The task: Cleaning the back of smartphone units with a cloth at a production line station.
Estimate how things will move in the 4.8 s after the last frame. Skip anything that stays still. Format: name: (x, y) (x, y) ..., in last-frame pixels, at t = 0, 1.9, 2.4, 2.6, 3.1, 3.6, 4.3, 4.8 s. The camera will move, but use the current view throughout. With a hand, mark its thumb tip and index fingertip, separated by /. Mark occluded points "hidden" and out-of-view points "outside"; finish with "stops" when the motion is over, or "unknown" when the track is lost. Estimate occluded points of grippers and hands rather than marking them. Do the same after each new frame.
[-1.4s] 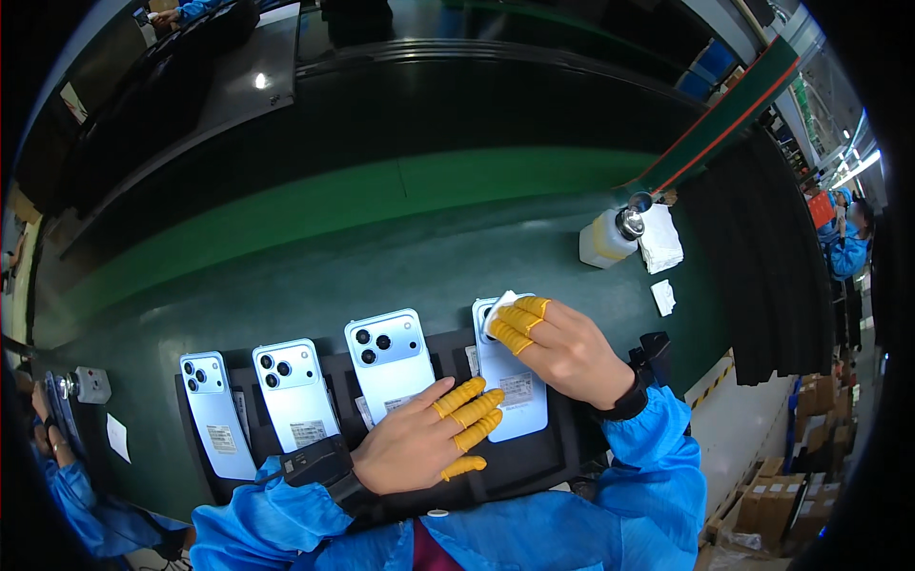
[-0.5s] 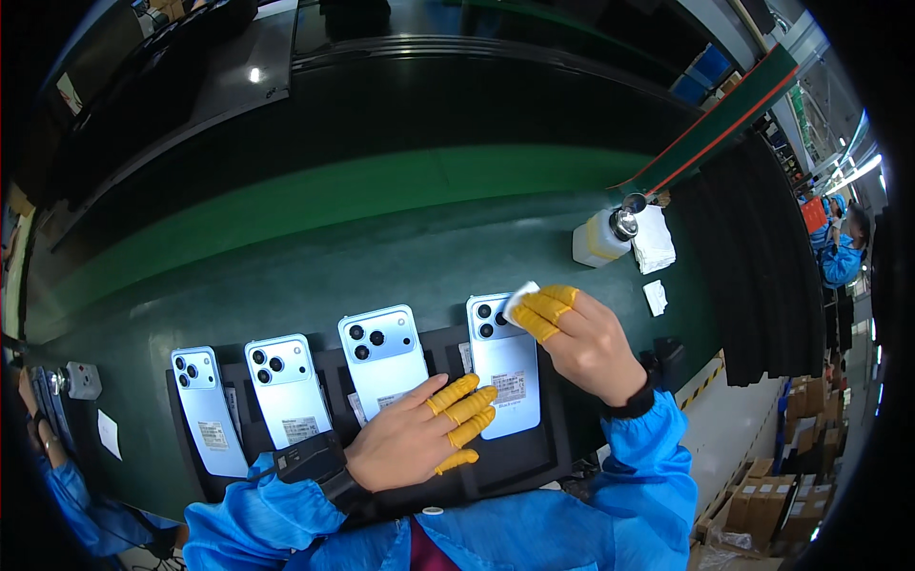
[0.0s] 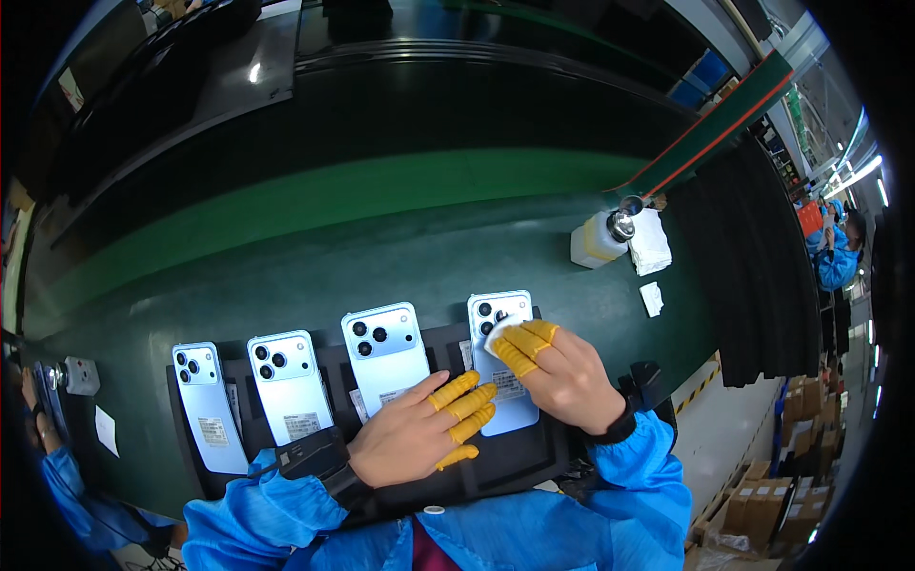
small white wiping cloth: (500, 333) (410, 323) (416, 332) (414, 316) (382, 347) (398, 356) (435, 304) (402, 372)
left hand: (471, 452)/(487, 410) (412, 463)/(418, 421) (414, 459)/(417, 422) (409, 461)/(418, 421) (401, 461)/(415, 426) (409, 460)/(415, 426) (409, 459)/(417, 422) (391, 475)/(399, 428)
right hand: (525, 372)/(514, 355) (441, 371)/(421, 360) (448, 380)/(431, 370) (439, 347)/(425, 332) (423, 385)/(403, 372) (427, 394)/(415, 382) (468, 330)/(456, 322) (445, 400)/(420, 388)

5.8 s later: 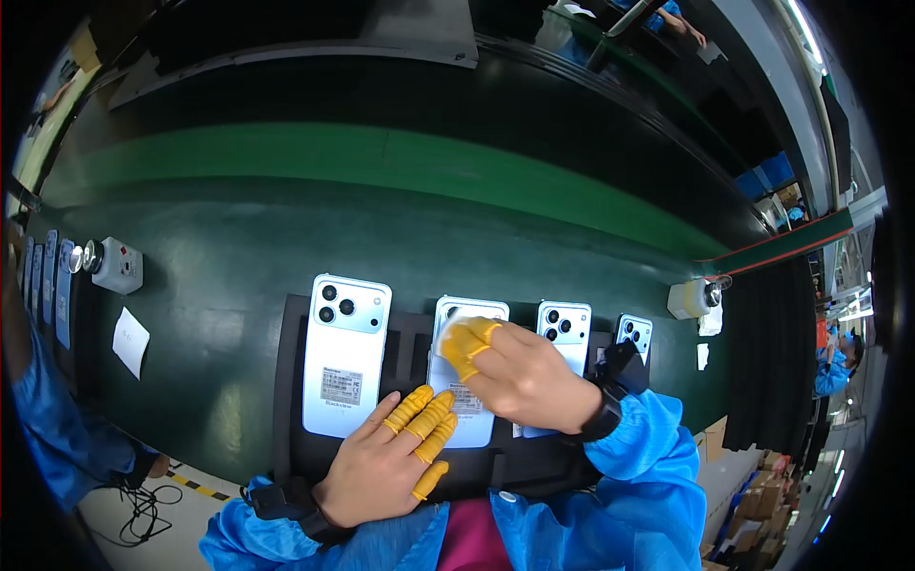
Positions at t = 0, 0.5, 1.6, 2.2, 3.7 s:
small white wiping cloth: (452, 327) (505, 315) (587, 305) (413, 321) (385, 289)
left hand: (441, 466)/(445, 425) (415, 467)/(448, 423) (413, 458)/(437, 420) (375, 451)/(377, 403) (389, 448)/(383, 404)
right hand: (482, 381)/(471, 368) (509, 365)/(509, 355) (590, 339)/(588, 330) (457, 360)/(444, 346) (415, 343)/(394, 325)

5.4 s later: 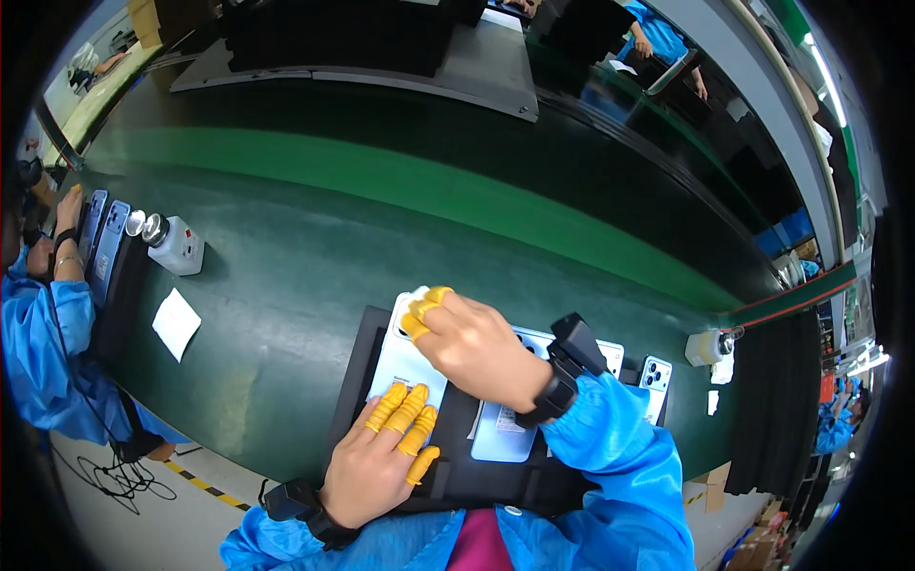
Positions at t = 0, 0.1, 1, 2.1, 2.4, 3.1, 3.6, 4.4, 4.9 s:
small white wiping cloth: (416, 298) (435, 321) (689, 362) (688, 391) stops
folded white wiping cloth: hidden hidden (783, 106) (790, 114) (789, 298) (715, 368) (717, 339) (622, 367) (630, 383)
left hand: (429, 453)/(427, 416) (427, 454)/(428, 416) (409, 431)/(411, 400) (403, 434)/(407, 407) (400, 431)/(407, 402) (496, 449)/(507, 419) (584, 468)/(605, 435) (581, 482)/(598, 451) unknown
right hand: (429, 347)/(424, 340) (451, 367)/(445, 359) (692, 386)/(693, 366) (814, 131)/(811, 112) (809, 313)/(804, 291) (720, 375)/(722, 365) (714, 358)/(714, 350) (632, 398)/(631, 377) (639, 410)/(639, 388)

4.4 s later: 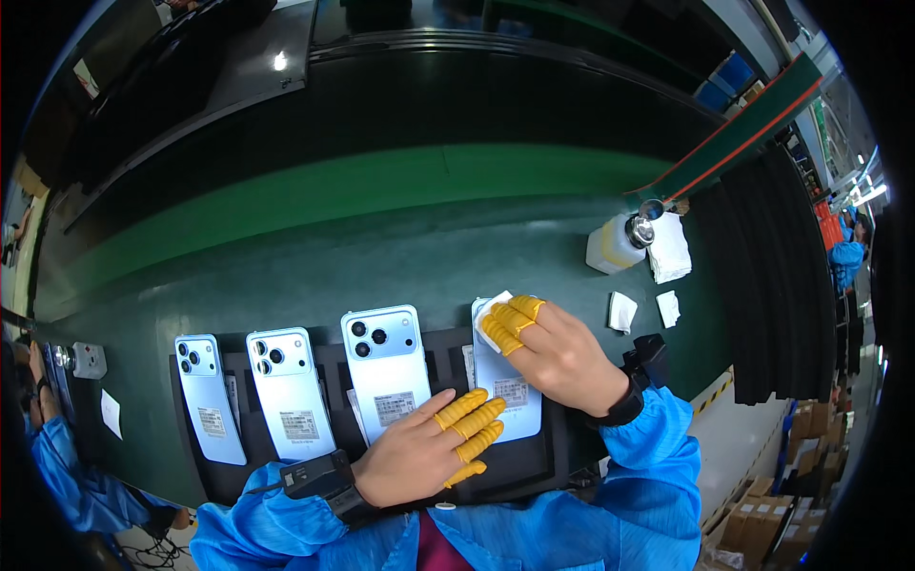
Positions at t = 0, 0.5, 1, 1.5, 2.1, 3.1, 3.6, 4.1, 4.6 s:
folded white wiping cloth: (492, 314) (511, 332) (486, 324) (506, 346) (478, 337) (530, 355) (549, 335) (491, 354) (413, 332)
right hand: (516, 354)/(494, 329) (531, 367)/(513, 341) (512, 375)/(491, 356) (530, 388)/(522, 372) (506, 367)/(490, 349) (550, 376)/(536, 354) (553, 373)/(549, 360) (520, 381)/(500, 361) (435, 371)/(421, 358)

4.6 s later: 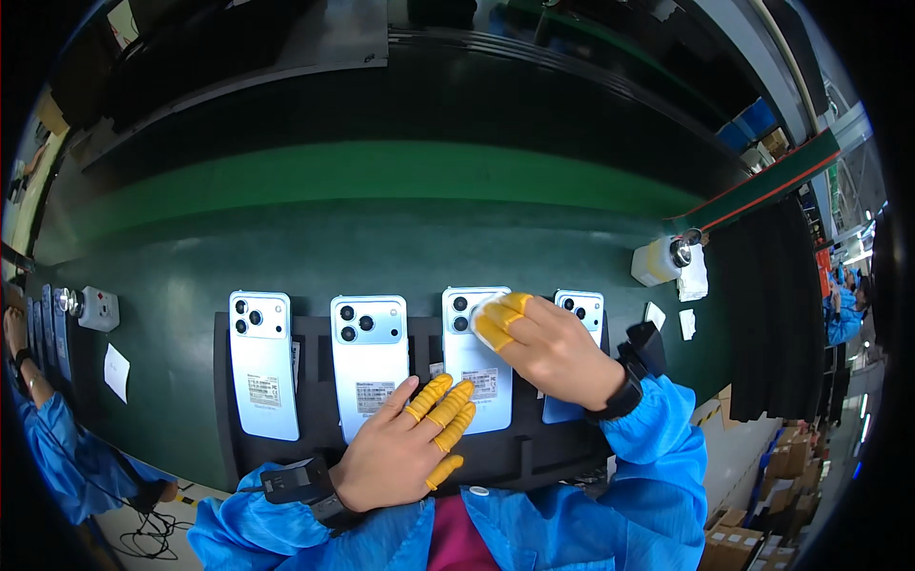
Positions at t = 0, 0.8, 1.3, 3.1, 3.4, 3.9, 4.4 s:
folded white wiping cloth: (486, 315) (511, 338) (519, 332) (486, 322) (462, 277) (469, 406) (373, 305)
left hand: (453, 460)/(464, 414) (458, 462)/(465, 418) (459, 458)/(468, 417) (399, 463)/(406, 414) (395, 464)/(394, 421) stops
right hand: (509, 353)/(499, 340) (534, 367)/(509, 345) (535, 369)/(528, 356) (519, 349)/(508, 338) (490, 301)/(477, 294) (503, 411)/(487, 403) (403, 344)/(379, 327)

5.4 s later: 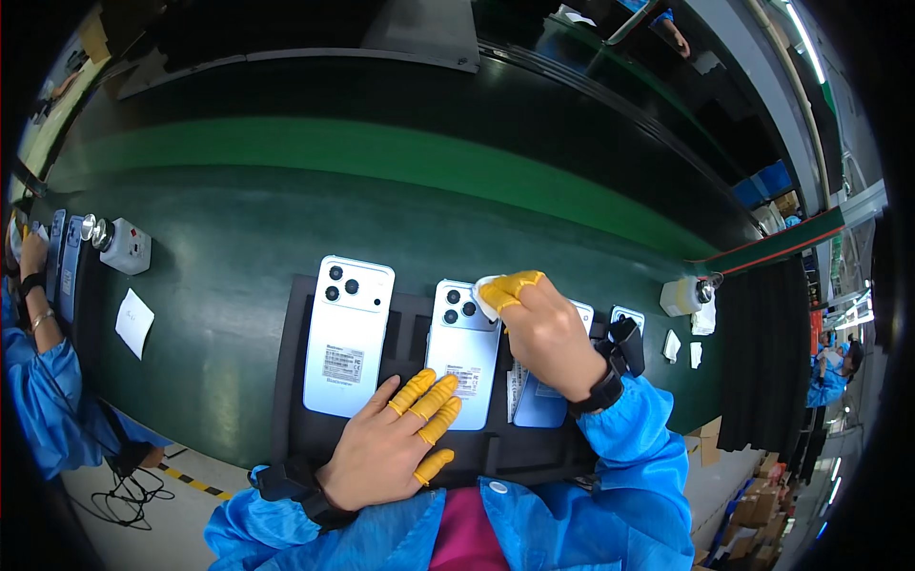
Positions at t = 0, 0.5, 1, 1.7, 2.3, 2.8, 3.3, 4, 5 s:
folded white wiping cloth: (488, 294) (390, 310) (393, 319) (369, 283) (374, 273) (379, 304) (785, 34) hidden hidden
left hand: (446, 455)/(450, 407) (404, 438)/(397, 381) (402, 430)/(388, 382) (400, 434)/(394, 382) (397, 431)/(392, 381) (395, 423)/(387, 376) (384, 413)/(379, 372) (294, 368)/(266, 339) (267, 371)/(250, 352)
right hand: (509, 321)/(503, 310) (417, 326)/(400, 313) (413, 350)/(394, 335) (407, 305)/(382, 290) (402, 298)/(395, 288) (394, 345)/(382, 332) (789, 48)/(777, 24) (634, 406)/(649, 393) (619, 407)/(633, 402)

